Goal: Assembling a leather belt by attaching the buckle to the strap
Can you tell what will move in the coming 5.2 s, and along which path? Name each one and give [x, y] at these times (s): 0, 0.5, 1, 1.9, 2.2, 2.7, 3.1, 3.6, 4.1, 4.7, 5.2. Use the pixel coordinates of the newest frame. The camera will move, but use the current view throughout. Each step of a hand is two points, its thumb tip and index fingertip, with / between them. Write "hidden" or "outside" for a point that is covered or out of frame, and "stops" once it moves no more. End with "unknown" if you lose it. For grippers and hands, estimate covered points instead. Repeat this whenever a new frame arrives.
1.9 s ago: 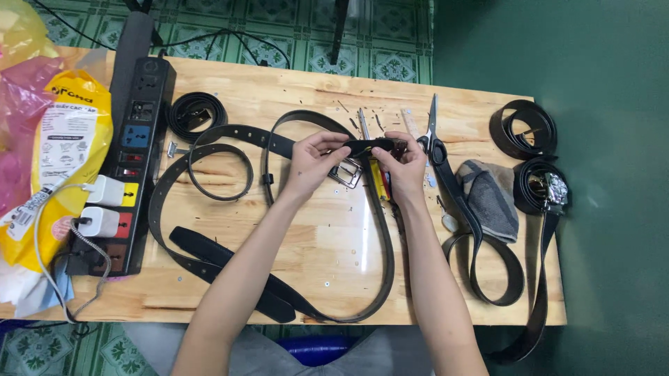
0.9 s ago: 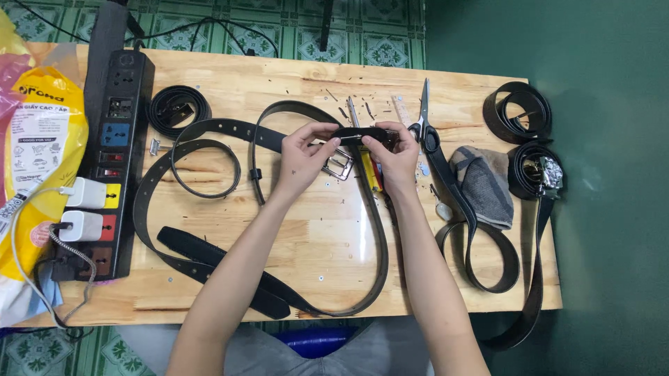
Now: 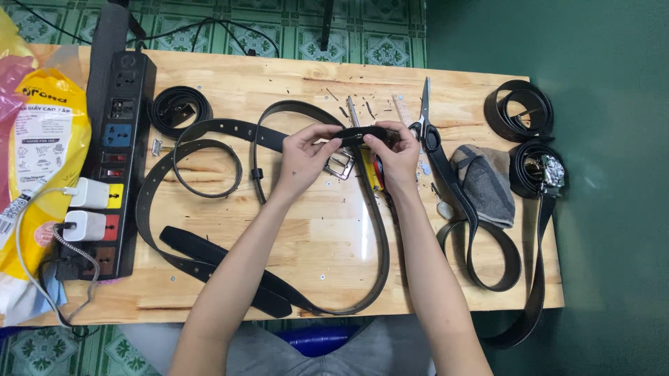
metal buckle with short black leather tab: [362, 135] [363, 133] [363, 133] [362, 134] [361, 135] [356, 136] [353, 138] stops
left hand: [339, 140]/[340, 126] [342, 140]/[339, 125] [341, 140]/[341, 126] [339, 139]/[340, 125] [339, 141]/[340, 129] [335, 136]/[335, 127] [326, 130]/[326, 121] [324, 130]/[327, 122] [331, 133]/[329, 122] [340, 139]/[340, 129] [349, 148]/[344, 126]
right hand: [365, 136]/[377, 125] [367, 134]/[380, 125] [366, 133]/[379, 125] [364, 136]/[379, 126] [365, 135]/[379, 125] [361, 139]/[375, 129] [357, 145]/[368, 132] [357, 144]/[365, 132] [352, 147]/[362, 135] [346, 149]/[356, 139] [356, 142]/[371, 124]

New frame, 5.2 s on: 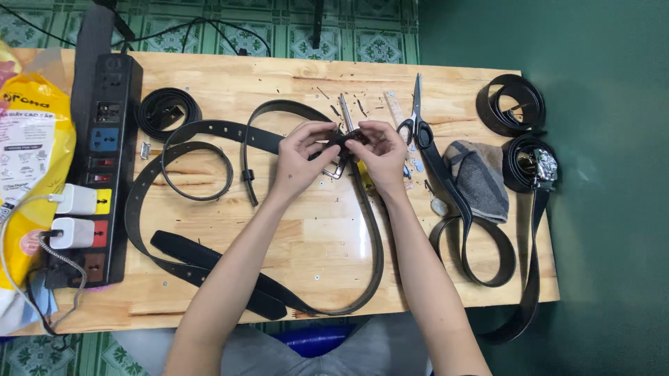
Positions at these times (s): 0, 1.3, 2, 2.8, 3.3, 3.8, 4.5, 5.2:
metal buckle with short black leather tab: [342, 139] [336, 147] [338, 134] [337, 148] [332, 148] stops
right hand: [348, 141]/[362, 122] [348, 142]/[353, 134] [358, 136]/[359, 125] [350, 144]/[351, 133] [342, 146]/[340, 137] [337, 152]/[335, 143] [334, 152]/[333, 149] [349, 140]/[346, 138]

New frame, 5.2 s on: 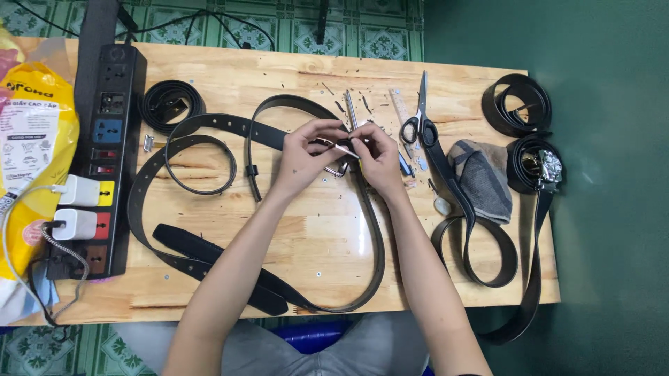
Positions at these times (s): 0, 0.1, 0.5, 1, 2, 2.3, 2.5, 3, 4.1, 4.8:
left hand: [348, 151]/[342, 123] [348, 146]/[344, 126] [342, 140]/[343, 135] [338, 136]/[342, 137] [336, 140]/[336, 134] [330, 143]/[330, 136] [331, 149]/[331, 139] [332, 148]/[335, 141] [341, 146]/[344, 133] [339, 144]/[341, 128]
right hand: [354, 137]/[351, 135] [354, 137]/[351, 133] [352, 136]/[346, 128] [345, 144]/[340, 129] [337, 145]/[337, 135] [336, 147]/[338, 137] [338, 148]/[340, 140] [341, 145]/[341, 141] [342, 145]/[345, 141] [344, 145]/[347, 138]

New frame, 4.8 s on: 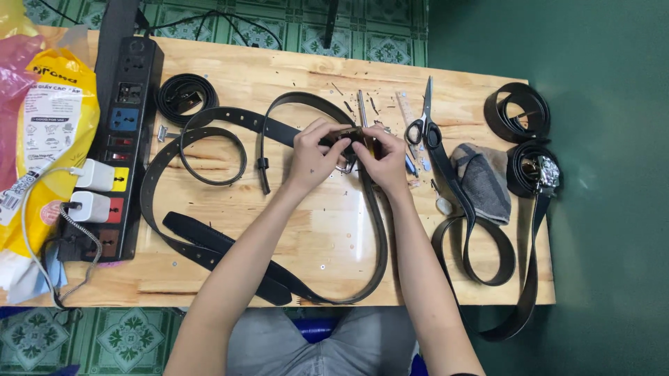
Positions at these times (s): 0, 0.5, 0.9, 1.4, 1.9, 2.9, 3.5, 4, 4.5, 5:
left hand: [348, 140]/[351, 124] [340, 131]/[341, 118] [338, 134]/[334, 115] [337, 136]/[336, 119] [342, 139]/[339, 123] [347, 150]/[352, 134] [349, 138]/[346, 131] [350, 137]/[352, 137] [347, 134]/[349, 131] [347, 136]/[350, 137]
right hand: [353, 142]/[355, 134] [343, 152]/[355, 123] [340, 148]/[351, 120] [340, 149]/[350, 124] [338, 150]/[350, 133] [347, 146]/[357, 119] [360, 146]/[351, 127] [359, 135]/[366, 110] [352, 139]/[354, 126] [345, 148]/[348, 133]

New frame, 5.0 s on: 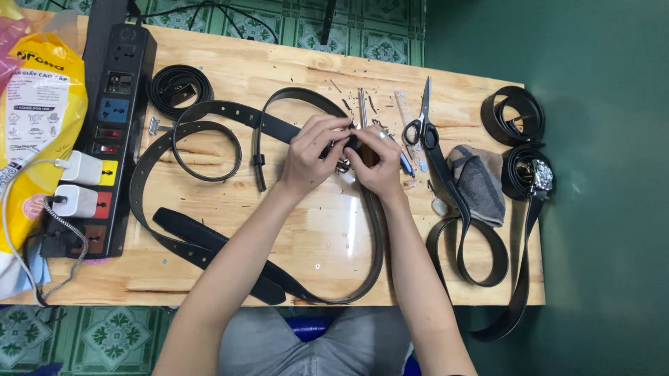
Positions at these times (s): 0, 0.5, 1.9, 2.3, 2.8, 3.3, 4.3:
metal buckle with short black leather tab: [350, 136] [339, 133] [351, 130] [354, 136] [354, 140] [348, 134] [344, 149]
left hand: [349, 134]/[351, 135] [338, 121]/[338, 121] [334, 120]/[335, 113] [342, 124]/[344, 118] [341, 127]/[342, 120] [332, 124]/[337, 119] [261, 367]/[272, 365]
right hand: [346, 147]/[349, 131] [342, 146]/[348, 134] [354, 138]/[356, 132] [354, 141]/[353, 139] [353, 142]/[353, 140] [351, 140]/[354, 126] [354, 183]/[360, 161]

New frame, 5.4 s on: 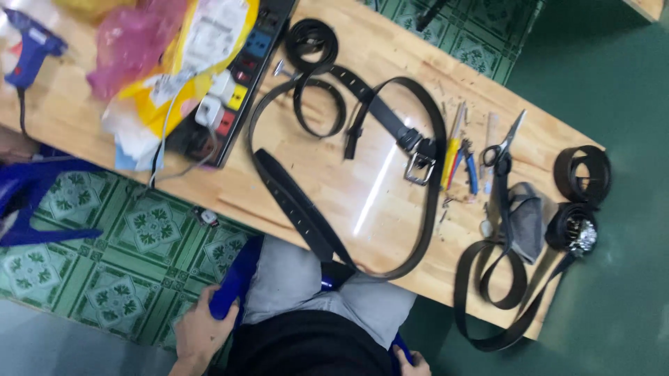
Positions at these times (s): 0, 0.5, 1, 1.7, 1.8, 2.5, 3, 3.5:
metal buckle with short black leather tab: [426, 148] [426, 148] [426, 148] [426, 148] [426, 148] [426, 148] [424, 160] [430, 164]
left hand: [235, 301]/[219, 289] [258, 278]/[231, 260] [303, 248]/[303, 246] [301, 241]/[306, 245] [299, 245]/[308, 254] [373, 257]/[369, 252] [418, 171]/[426, 159] [424, 175]/[436, 159]
right hand: [396, 346]/[400, 357] [414, 330]/[414, 345] [428, 297]/[413, 280] [426, 289]/[414, 289] [422, 292]/[413, 304] [421, 209]/[421, 206] [430, 186]/[430, 185] [432, 190]/[432, 190]

